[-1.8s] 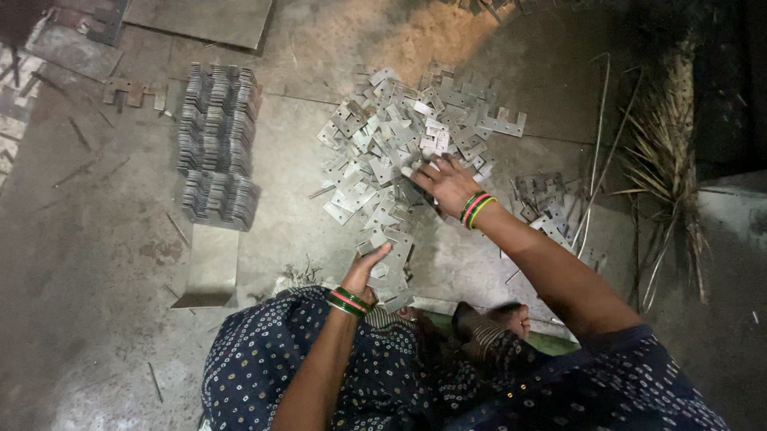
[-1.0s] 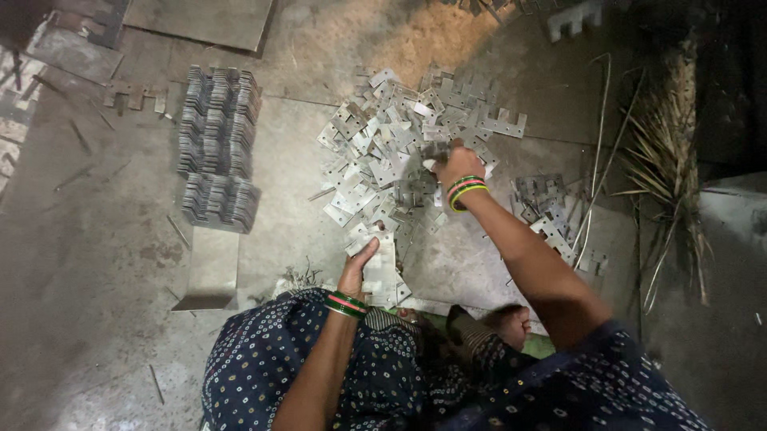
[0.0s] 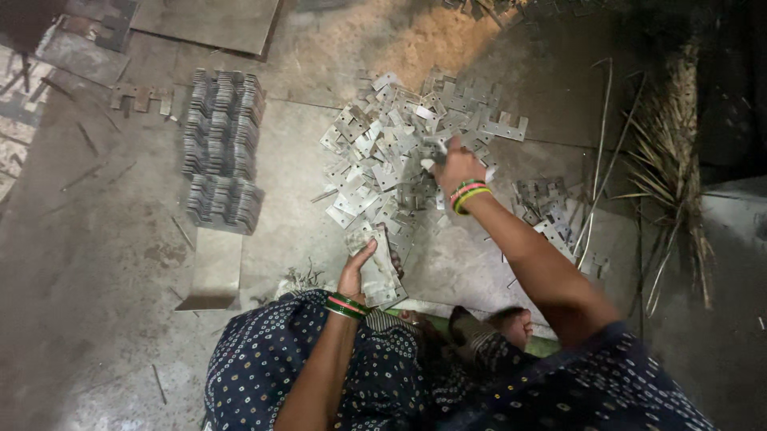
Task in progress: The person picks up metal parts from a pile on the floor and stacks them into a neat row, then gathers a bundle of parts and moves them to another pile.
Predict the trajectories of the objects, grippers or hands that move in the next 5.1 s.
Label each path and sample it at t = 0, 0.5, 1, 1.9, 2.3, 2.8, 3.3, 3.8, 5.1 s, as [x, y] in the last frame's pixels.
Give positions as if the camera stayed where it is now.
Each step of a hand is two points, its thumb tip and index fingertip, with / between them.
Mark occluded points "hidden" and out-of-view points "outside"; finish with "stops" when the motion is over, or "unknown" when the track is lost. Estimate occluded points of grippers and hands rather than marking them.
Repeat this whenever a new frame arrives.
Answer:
thick bundle of E-shaped metal plates: [379, 266] [378, 264] [378, 264] [388, 262] [389, 262] [387, 263] [391, 266] stops
E-shaped metal plate: hidden [447, 165] [417, 202] hidden hidden hidden hidden hidden hidden
E-shaped metal plate: hidden hidden hidden hidden hidden hidden [481, 148] [436, 221] hidden
left hand: [374, 242]/[386, 242] [371, 245]/[381, 242] [368, 240]/[381, 239] [379, 240]/[391, 238] [377, 239]/[393, 241] [374, 239]/[391, 242] [389, 251]/[396, 244] [379, 234]/[395, 236] [395, 249]/[404, 246]
right hand: [432, 167]/[456, 143] [448, 176]/[453, 157] [428, 213]/[428, 191] [508, 174]/[495, 160] [488, 204]/[511, 206] [515, 192]/[522, 177] [484, 183]/[486, 170] [469, 232]/[455, 219] [492, 208]/[502, 186]

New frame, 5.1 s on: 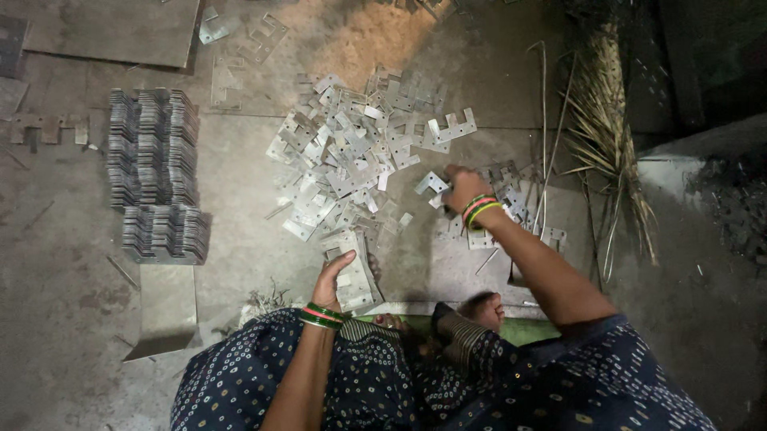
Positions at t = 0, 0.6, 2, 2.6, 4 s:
thick bundle of E-shaped metal plates: [355, 272] [354, 269] [323, 269] stops
left hand: [352, 254]/[361, 249] [350, 253]/[356, 245] [310, 254]/[316, 248] [303, 257]/[317, 249] [298, 248]/[318, 244]
right hand: [443, 197]/[449, 175] [444, 208]/[463, 195] [356, 234]/[332, 223] [426, 214]/[414, 202] [402, 223]/[390, 199]

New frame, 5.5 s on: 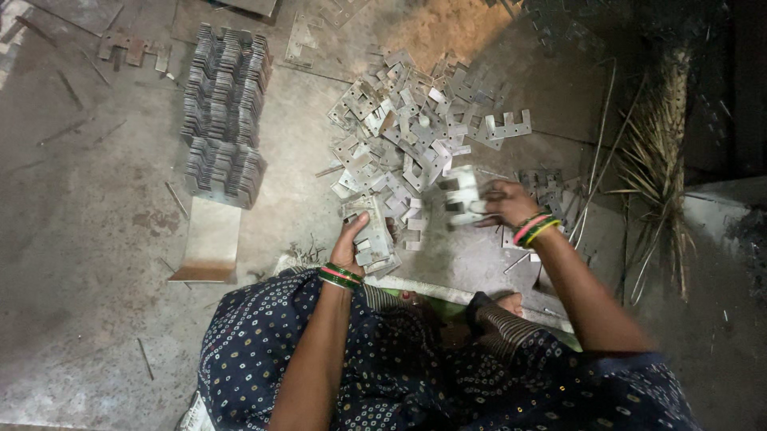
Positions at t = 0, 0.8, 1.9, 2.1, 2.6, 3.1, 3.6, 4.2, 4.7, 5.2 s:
thick bundle of E-shaped metal plates: [373, 236] [368, 236] [376, 240] [374, 241] [377, 240] [374, 237] [379, 237] [372, 238] [366, 237] [398, 220]
E-shaped metal plate: hidden hidden hidden hidden hidden hidden hidden [429, 208] [392, 215] hidden
left hand: [367, 215]/[378, 212] [347, 213]/[361, 209] [361, 224]/[369, 218] [369, 227]/[376, 225] [354, 219]/[367, 216] [361, 225]/[369, 222] [358, 224]/[369, 220] [365, 221]/[380, 220] [363, 222]/[372, 218] [404, 211]/[403, 200]
right hand: [485, 207]/[480, 196] [438, 213]/[440, 200] [439, 187]/[437, 161] [444, 189]/[433, 171] [416, 217]/[424, 201] [435, 207]/[445, 198] [407, 204]/[399, 181] [439, 219]/[439, 206] [397, 231]/[385, 213] [421, 220]/[436, 176]

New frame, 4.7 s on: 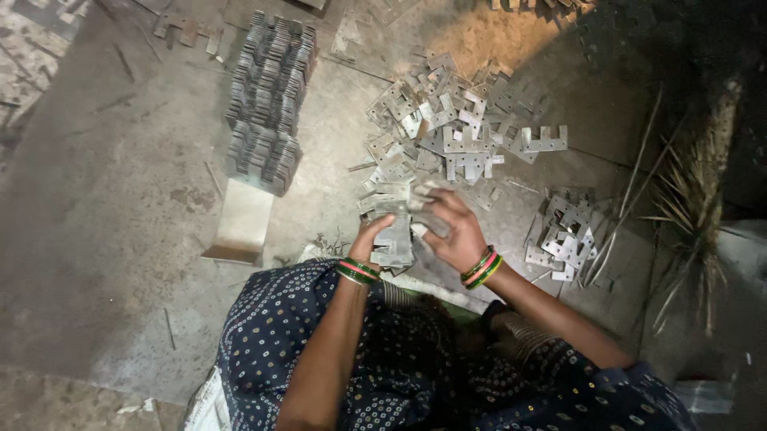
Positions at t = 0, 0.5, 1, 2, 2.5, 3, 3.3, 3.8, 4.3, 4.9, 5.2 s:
thick bundle of E-shaped metal plates: [392, 232] [426, 219] [458, 231] [455, 221] [455, 224] [456, 233] [462, 235] [471, 239] [458, 230] [309, 208] [246, 234]
left hand: [390, 217]/[398, 215] [433, 211]/[432, 200] [436, 255]/[447, 226] [424, 177]/[438, 166] [428, 177]/[446, 172] [436, 185]/[451, 176] [440, 204]/[445, 189] [455, 255]/[464, 223] [448, 245]/[448, 214] [337, 214]/[312, 187] [248, 240]/[249, 203]
right hand: [425, 230]/[415, 211] [449, 221]/[470, 180] [448, 250]/[467, 207] [458, 249]/[481, 193] [459, 252]/[479, 195] [458, 264]/[474, 205] [465, 260]/[487, 207] [473, 262]/[498, 210] [477, 263]/[505, 217] [476, 260]/[497, 222] [476, 260]/[493, 224]

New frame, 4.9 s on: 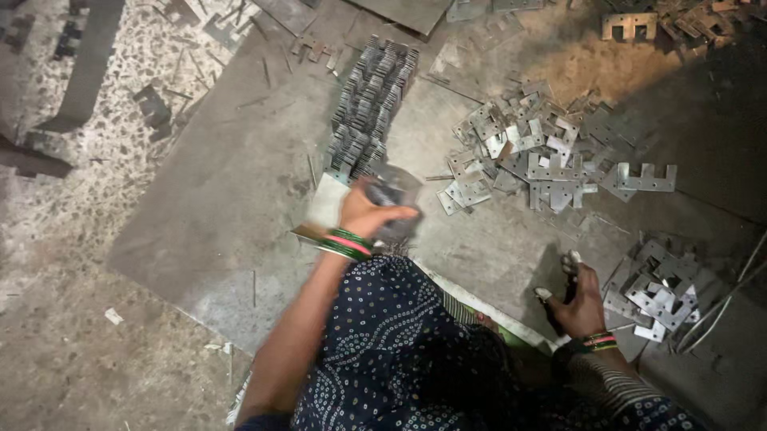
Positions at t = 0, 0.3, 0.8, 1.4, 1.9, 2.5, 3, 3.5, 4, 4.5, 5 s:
thick bundle of E-shaped metal plates: [388, 206] [332, 220] [345, 193] [369, 183] stops
thin bundle of E-shaped metal plates: hidden hidden hidden [473, 184] [476, 194] [506, 209] [498, 228] [495, 233] [490, 246] [496, 247] [488, 249]
E-shaped metal plate: [646, 178] [646, 178] [646, 178] [646, 178] [640, 184] [535, 210] hidden hidden hidden hidden hidden
left hand: [412, 216]/[394, 189] [332, 226]/[340, 194] [331, 204]/[354, 157] [466, 190]/[482, 178] [458, 190]/[470, 177] [499, 184]/[496, 187] [504, 203]/[505, 201] [488, 196]/[510, 215] [478, 215]/[501, 224] [482, 215]/[507, 221] [480, 218]/[500, 229]
right hand: [545, 293]/[575, 258] [544, 293]/[571, 259] [552, 286]/[573, 257] [620, 219]/[631, 204] [648, 205]/[649, 183] [579, 202]/[575, 183] [571, 200]/[572, 177] [572, 210]/[555, 192] [572, 231]/[556, 212] [583, 230]/[566, 197] [585, 213]/[581, 196]

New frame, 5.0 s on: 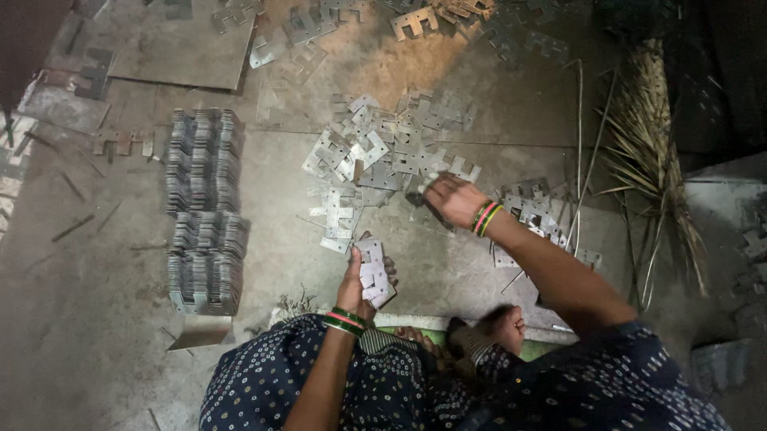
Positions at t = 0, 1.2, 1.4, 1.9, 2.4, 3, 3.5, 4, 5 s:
E-shaped metal plate: hidden hidden hidden [425, 203] [434, 237] hidden hidden hidden hidden
E-shaped metal plate: hidden hidden hidden hidden hidden hidden [387, 184] [399, 212] hidden
left hand: [353, 248]/[378, 247] [363, 252]/[387, 256] [356, 248]/[382, 250] [377, 259]/[375, 241] [364, 247]/[380, 247] [349, 249]/[382, 250] [336, 250]/[372, 248] [342, 254]/[360, 251] [364, 264]/[368, 261]
right hand: [438, 203]/[428, 190] [431, 179]/[444, 159] [437, 216]/[448, 197] [431, 218]/[430, 204] [435, 244]/[440, 226] [469, 220]/[469, 209] [399, 193]/[397, 178] [416, 224]/[406, 205] [407, 179]/[385, 155]

